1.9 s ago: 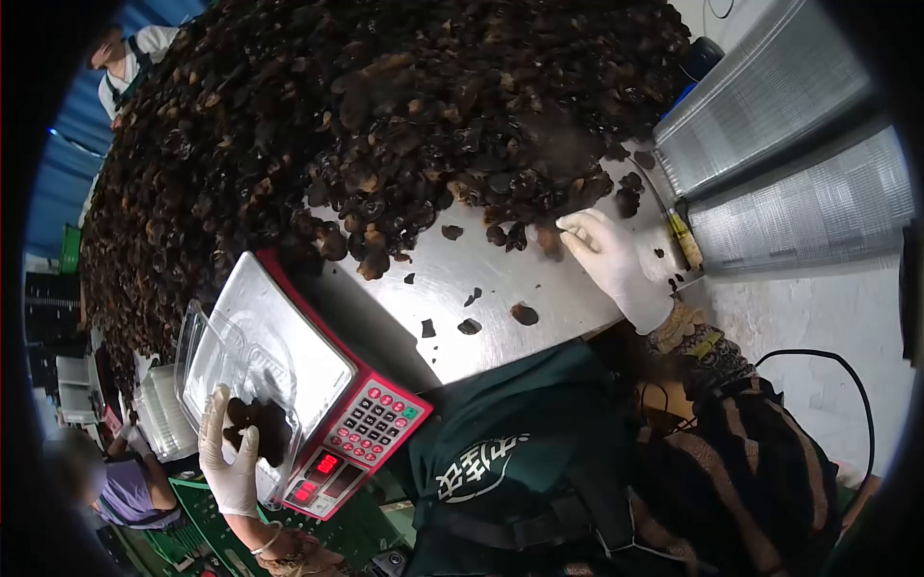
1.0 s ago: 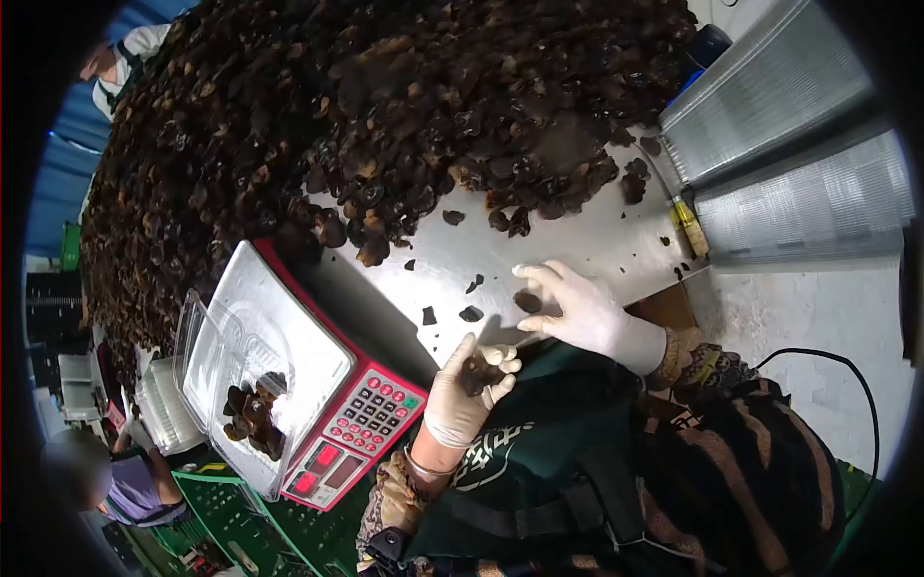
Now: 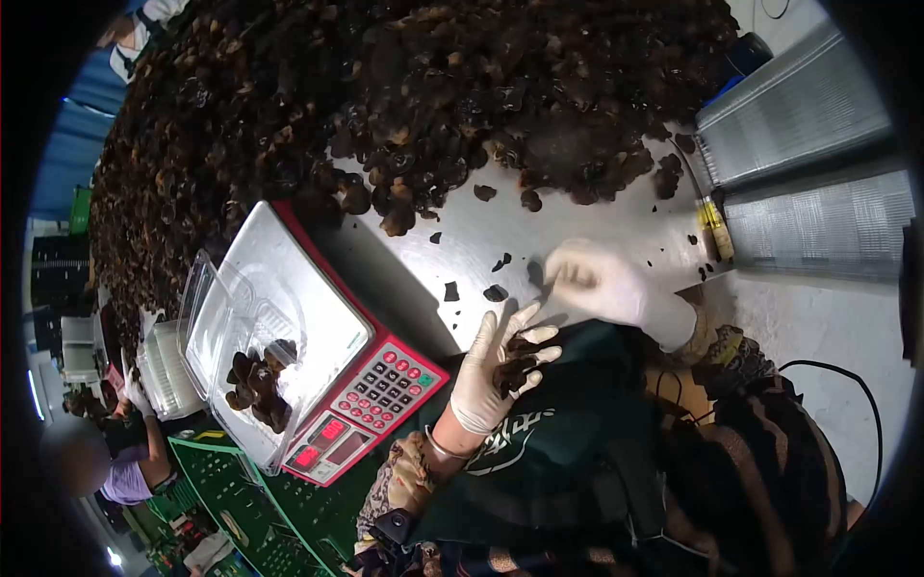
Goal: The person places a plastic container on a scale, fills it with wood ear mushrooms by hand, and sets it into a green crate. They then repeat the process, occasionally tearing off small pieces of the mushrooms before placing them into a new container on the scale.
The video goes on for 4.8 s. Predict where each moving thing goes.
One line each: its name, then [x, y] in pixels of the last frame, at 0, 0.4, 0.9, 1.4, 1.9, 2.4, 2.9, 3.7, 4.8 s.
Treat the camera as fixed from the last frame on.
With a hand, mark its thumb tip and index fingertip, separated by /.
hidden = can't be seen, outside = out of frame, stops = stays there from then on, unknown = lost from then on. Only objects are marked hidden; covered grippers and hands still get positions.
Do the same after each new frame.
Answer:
handful of wood ear mushrooms: [515, 364] [514, 372] [510, 363] [513, 364] [507, 369] [505, 367] [507, 365] [510, 338] [293, 372]
left hand: [491, 311]/[539, 308] [509, 328]/[540, 325] [500, 324]/[532, 315] [504, 330]/[532, 318] [499, 332]/[530, 322] [496, 332]/[526, 317] [496, 330]/[525, 316] [504, 333]/[513, 316] [281, 403]/[277, 373]
right hand: [555, 299]/[551, 289] [502, 298]/[499, 283] [528, 222]/[540, 210] [398, 247]/[379, 214] [534, 228]/[530, 203] [530, 211]/[523, 189] [553, 230]/[553, 220] [517, 207]/[490, 190] [467, 336]/[426, 290]

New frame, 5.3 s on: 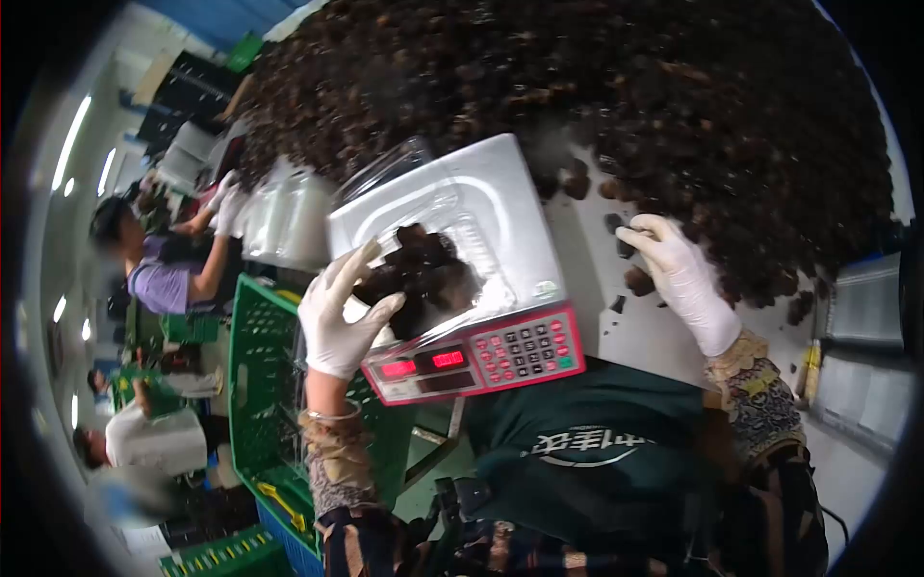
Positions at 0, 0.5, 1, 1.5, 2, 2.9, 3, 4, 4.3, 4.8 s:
handful of wood ear mushrooms: hidden hidden hidden hidden hidden hidden hidden [634, 368] [637, 387] [638, 375]
left hand: [388, 297]/[371, 243] [423, 313]/[396, 256] [415, 332]/[402, 287] [619, 427]/[647, 404] [624, 416]/[649, 404] [625, 416]/[651, 396] [626, 416]/[652, 396] [630, 336]/[661, 349] [647, 362]/[666, 360] [632, 333]/[662, 346]
right hand: [643, 256]/[629, 239] [648, 248]/[637, 239] [661, 241]/[656, 236] [711, 245]/[691, 249] [640, 324]/[632, 341] [655, 301]/[651, 301] [671, 287]/[669, 284] [655, 290]/[669, 285] [673, 208]/[675, 214] [678, 330]/[683, 335]

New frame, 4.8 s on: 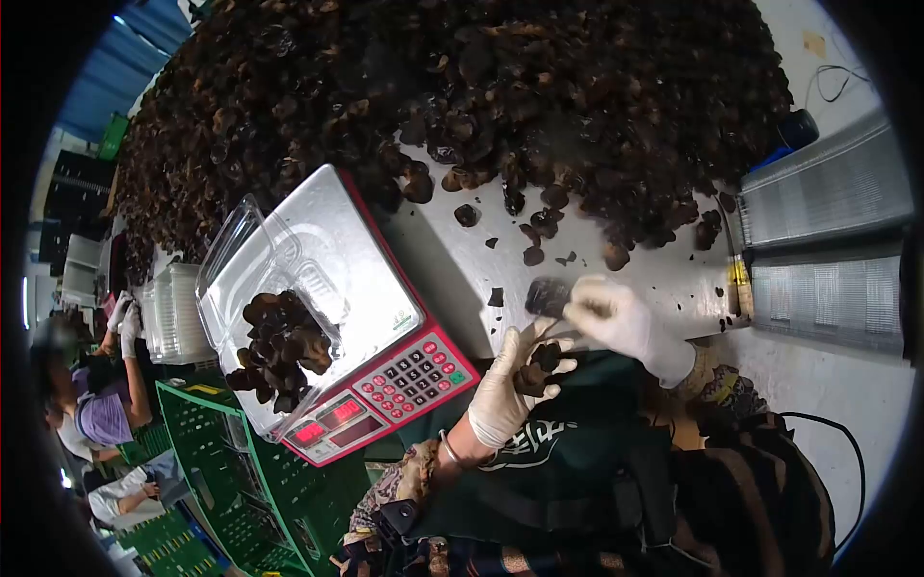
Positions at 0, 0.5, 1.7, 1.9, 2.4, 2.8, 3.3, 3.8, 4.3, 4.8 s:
handful of wood ear mushrooms: [537, 369] [530, 381] [506, 377] [452, 384] [285, 337] [283, 349] stops
brown wood ear mushroom piece: hidden hidden hidden hidden [482, 200] [462, 317] [487, 366] [242, 367] hidden hidden
left hand: [514, 330]/[556, 329] [522, 344]/[551, 350] [481, 337]/[533, 334] [413, 361]/[456, 345] [299, 370]/[265, 321] [456, 368]/[397, 300] [498, 379]/[493, 360] [256, 378]/[235, 362] [235, 391]/[208, 371] [228, 406]/[215, 386]
right hand: [567, 308]/[575, 310] [522, 195]/[526, 202] [513, 356]/[510, 332] [496, 235]/[487, 223] [506, 199]/[492, 189] [480, 308]/[462, 287] [489, 344]/[481, 336] [463, 176]/[454, 157] [530, 183]/[517, 184] [492, 102]/[492, 102]

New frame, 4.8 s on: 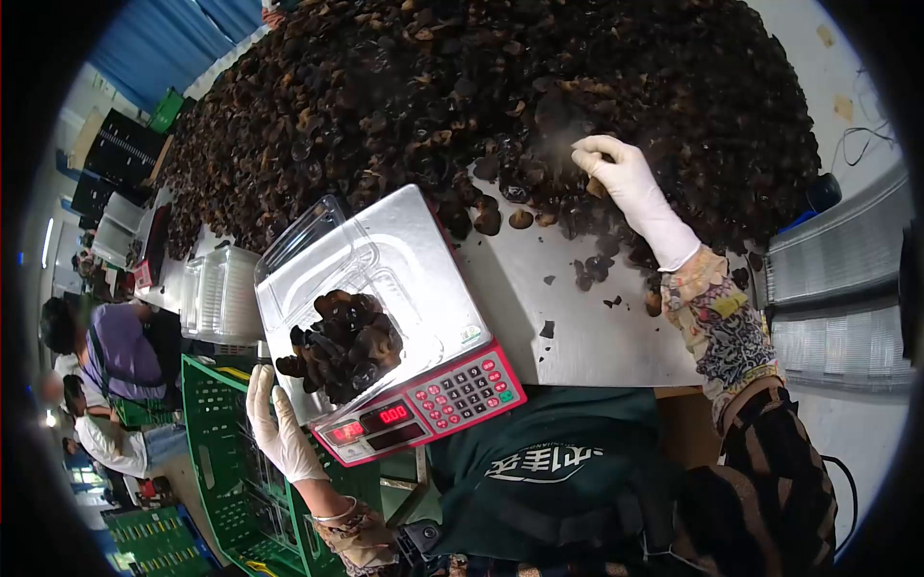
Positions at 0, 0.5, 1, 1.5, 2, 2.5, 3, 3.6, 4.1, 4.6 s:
small wood ear mushroom scrap: hidden [565, 214] [588, 270] [722, 479] hidden hidden hidden hidden hidden hidden
handful of wood ear mushrooms: [653, 303] [653, 303] [653, 303] [653, 303] [661, 303] [649, 337] [596, 394] [575, 391] [575, 383] [588, 380]
left hand: [277, 390]/[266, 369] [292, 380]/[280, 353] [310, 384]/[303, 353] [334, 383]/[334, 350] [506, 409]/[522, 383] [592, 346]/[625, 356] [597, 375]/[615, 362] [578, 370]/[597, 359] [577, 373]/[591, 343] [594, 373]/[607, 344]
right hand: [572, 156]/[571, 155] [560, 196]/[565, 206] [595, 261]/[603, 267] [717, 445]/[722, 439] [659, 311]/[659, 298] [642, 347]/[642, 328] [611, 276]/[617, 267] [598, 282]/[601, 276] [586, 290]/[587, 287] [594, 336]/[589, 332]

